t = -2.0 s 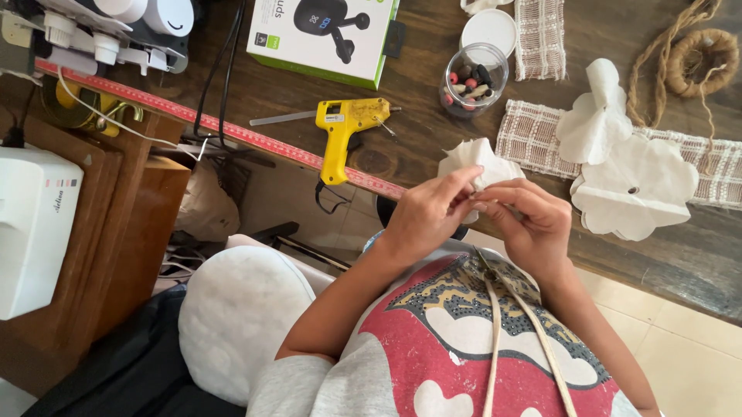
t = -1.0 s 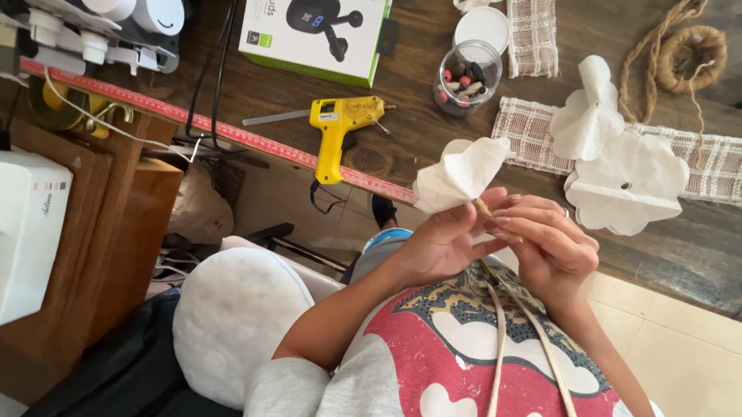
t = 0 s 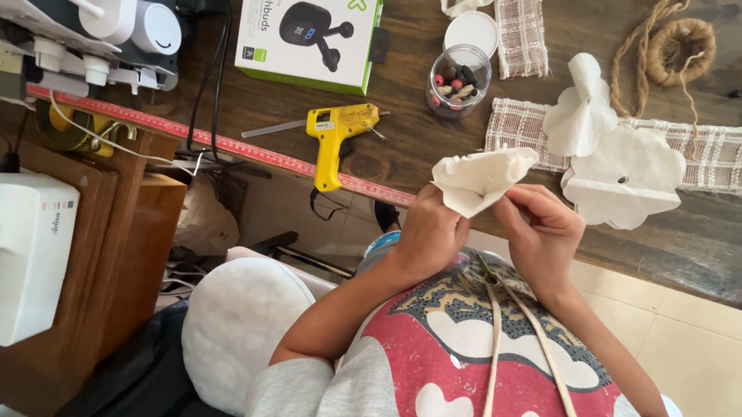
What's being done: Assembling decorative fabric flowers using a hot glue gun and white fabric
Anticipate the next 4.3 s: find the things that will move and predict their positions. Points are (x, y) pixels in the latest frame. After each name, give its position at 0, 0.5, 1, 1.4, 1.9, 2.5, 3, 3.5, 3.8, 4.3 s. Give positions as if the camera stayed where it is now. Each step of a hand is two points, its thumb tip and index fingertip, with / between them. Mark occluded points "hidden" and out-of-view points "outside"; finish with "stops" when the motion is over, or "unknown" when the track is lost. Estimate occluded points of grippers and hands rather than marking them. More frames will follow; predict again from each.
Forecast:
white fabric flower with twine stem: (479, 180) (498, 177) (520, 183) (529, 194) (530, 192) (530, 200) (537, 194) (542, 199) (529, 203) (566, 201)
left hand: (467, 206)/(470, 207) (479, 197)/(482, 194) (505, 201)/(504, 194) (511, 202)/(506, 198) (512, 209)/(505, 202) (540, 258)/(559, 158) (455, 248)/(450, 247) (415, 170)/(399, 193) (413, 141)/(435, 130) (557, 212)/(559, 228)
right hand: (499, 196)/(498, 199) (504, 197)/(506, 201) (515, 208)/(522, 209) (522, 209)/(528, 200) (525, 215)/(529, 224) (509, 234)/(523, 226) (517, 221)/(532, 219) (540, 218)/(550, 222) (542, 222)/(549, 229) (568, 208)/(574, 231)

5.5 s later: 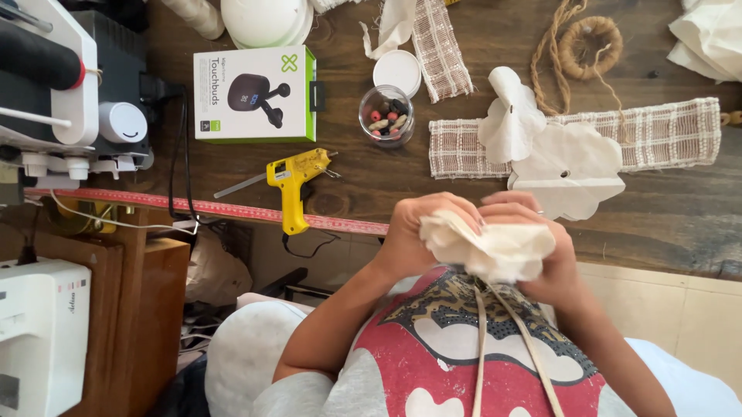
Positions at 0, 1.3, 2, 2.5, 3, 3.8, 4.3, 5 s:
white fabric flower with twine stem: (489, 244) (492, 228) (489, 194) (502, 193) (584, 164) (513, 161) (462, 200) (453, 204)
left hand: (471, 256)/(478, 233) (479, 241)/(475, 219) (490, 209)/(477, 204) (464, 184)/(469, 181) (398, 248)/(413, 245) (370, 315)/(365, 332) (397, 304)/(391, 306) (453, 241)/(448, 227)
right hand: (476, 264)/(477, 230) (494, 239)/(493, 232) (491, 221)/(501, 211) (514, 207)/(517, 219) (584, 197)/(599, 194) (505, 201)/(508, 173) (473, 212)/(475, 198) (463, 214)/(467, 204)

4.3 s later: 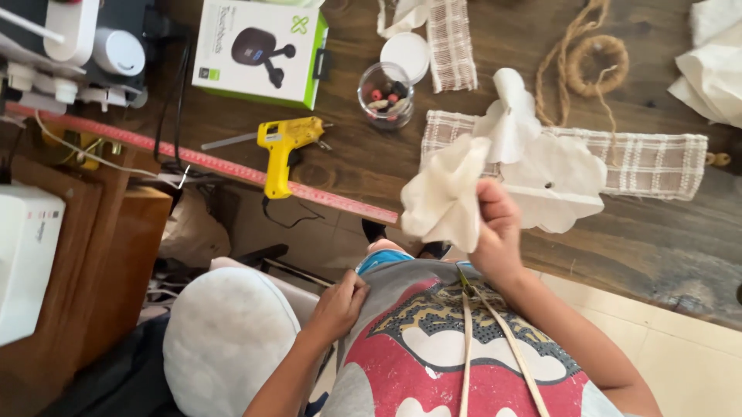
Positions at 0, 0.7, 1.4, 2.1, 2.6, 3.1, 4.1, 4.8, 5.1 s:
white fabric flower with twine stem: (446, 193) (439, 194) (445, 223) (449, 226) (451, 225) (429, 222) (416, 223) (415, 223) (409, 209)
left hand: (367, 288)/(360, 290) (430, 231)/(428, 217) (431, 223)/(423, 214) (429, 219)/(426, 212) (425, 211)/(426, 217) (423, 221)/(422, 222) (406, 219)/(409, 223) (405, 235)/(391, 227) (400, 217)/(384, 212)
right hand: (455, 207)/(460, 194) (445, 207)/(451, 199) (437, 174)/(454, 158) (438, 187)/(467, 165) (470, 236)/(507, 212) (437, 231)/(431, 228) (422, 233)/(438, 246) (431, 209)/(431, 197) (469, 181)/(471, 163)

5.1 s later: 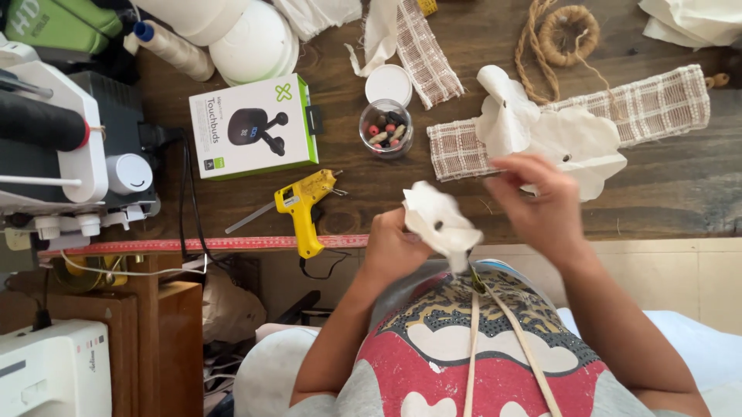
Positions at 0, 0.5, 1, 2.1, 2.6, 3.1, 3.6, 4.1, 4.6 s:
white fabric flower with twine stem: (441, 224) (445, 197) (453, 201) (440, 180) (458, 186) stops
white scalloped fabric petal layer: (506, 114) (506, 114) (506, 114) (552, 122) (514, 221) (554, 165) (565, 158) stops
yellow hot glue gun: (301, 199) (301, 199) (301, 199) (301, 199) (301, 199) (301, 199) (291, 199) (335, 224) (507, 307)
left hand: (436, 235)/(419, 235) (430, 201)/(421, 209) (450, 225)/(448, 209) (443, 192)/(423, 187) (456, 194)/(453, 188) (410, 251)/(399, 265) (276, 266)/(277, 259) (231, 237)/(233, 236) (454, 219)/(474, 180)
right hand: (493, 180)/(490, 164) (438, 215)/(442, 169) (463, 212)/(459, 204) (580, 115)/(573, 108) (539, 214)/(546, 208) (566, 148)/(565, 134) (279, 243)/(327, 225) (334, 258)/(355, 241) (490, 305)/(491, 290)

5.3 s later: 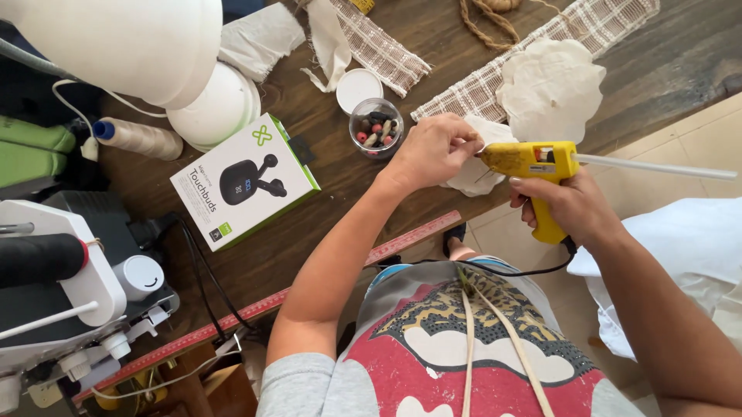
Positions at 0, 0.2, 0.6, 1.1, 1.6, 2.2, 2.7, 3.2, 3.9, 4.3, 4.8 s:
white fabric flower with twine stem: (480, 155) (479, 156) (479, 161) (479, 160) (477, 161) (478, 165) stops
yellow hot glue gun: (538, 169) (536, 173) (526, 178) (531, 179) (535, 169) (537, 165) (517, 192) (511, 191) (537, 205) (429, 244) (321, 205)
left hand: (478, 143)/(474, 149) (477, 140)/(462, 156) (481, 143)/(480, 149) (481, 145)/(483, 148) (479, 146)/(481, 146) (483, 153)/(485, 151) (486, 151)/(486, 144) (485, 151)/(485, 145) (481, 149)/(481, 146) (481, 153)/(483, 154) (475, 161)/(480, 166)
right hand: (515, 183)/(513, 184) (512, 185)/(513, 190) (505, 197)/(509, 196) (508, 196)/(513, 197) (514, 179)/(518, 186) (519, 175)/(520, 183) (497, 204)/(502, 214) (493, 199)/(500, 214) (518, 215)/(527, 212) (446, 268)/(429, 228) (336, 247)/(332, 250)

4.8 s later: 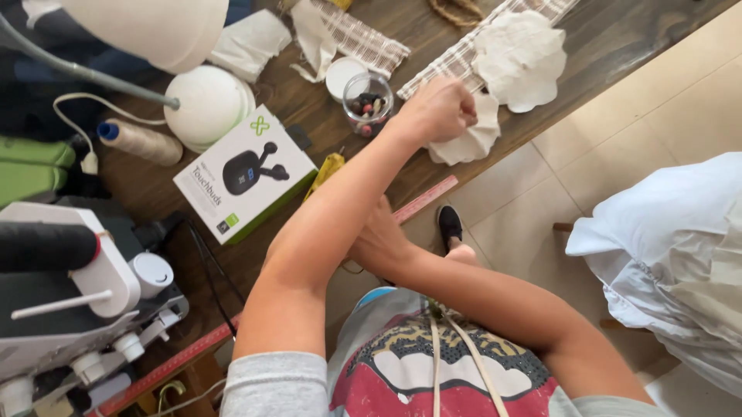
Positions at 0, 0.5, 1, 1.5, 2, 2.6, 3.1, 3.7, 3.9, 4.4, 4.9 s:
white fabric flower with twine stem: (467, 127) (465, 127) (470, 109) (470, 109) (462, 114) (519, 125) (547, 111) (518, 95) (515, 96) (524, 93) (548, 80)
white scalloped fabric petal layer: (519, 60) (514, 63) (615, 8) (567, 150) (495, 153) (503, 124) (527, 113) (550, 92) (550, 92) (548, 83) (536, 90)
left hand: (467, 120)/(472, 124) (468, 112)/(466, 107) (551, 105)/(527, 115) (549, 172)/(533, 167) (496, 159)/(492, 156) (484, 135)/(489, 122) (520, 142)/(514, 108) (544, 108)/(534, 104) (543, 107)/(535, 105) (533, 104)/(535, 98) (533, 96)/(536, 97)
right hand: (346, 222)/(342, 222) (537, 58)/(551, 40) (620, 3)/(606, 1) (566, 160)/(537, 125) (474, 125)/(471, 125) (495, 135)/(501, 133) (518, 125)/(518, 119) (539, 100)/(543, 98) (538, 106)/(542, 102) (538, 95)/(544, 94) (534, 90)/(531, 50)

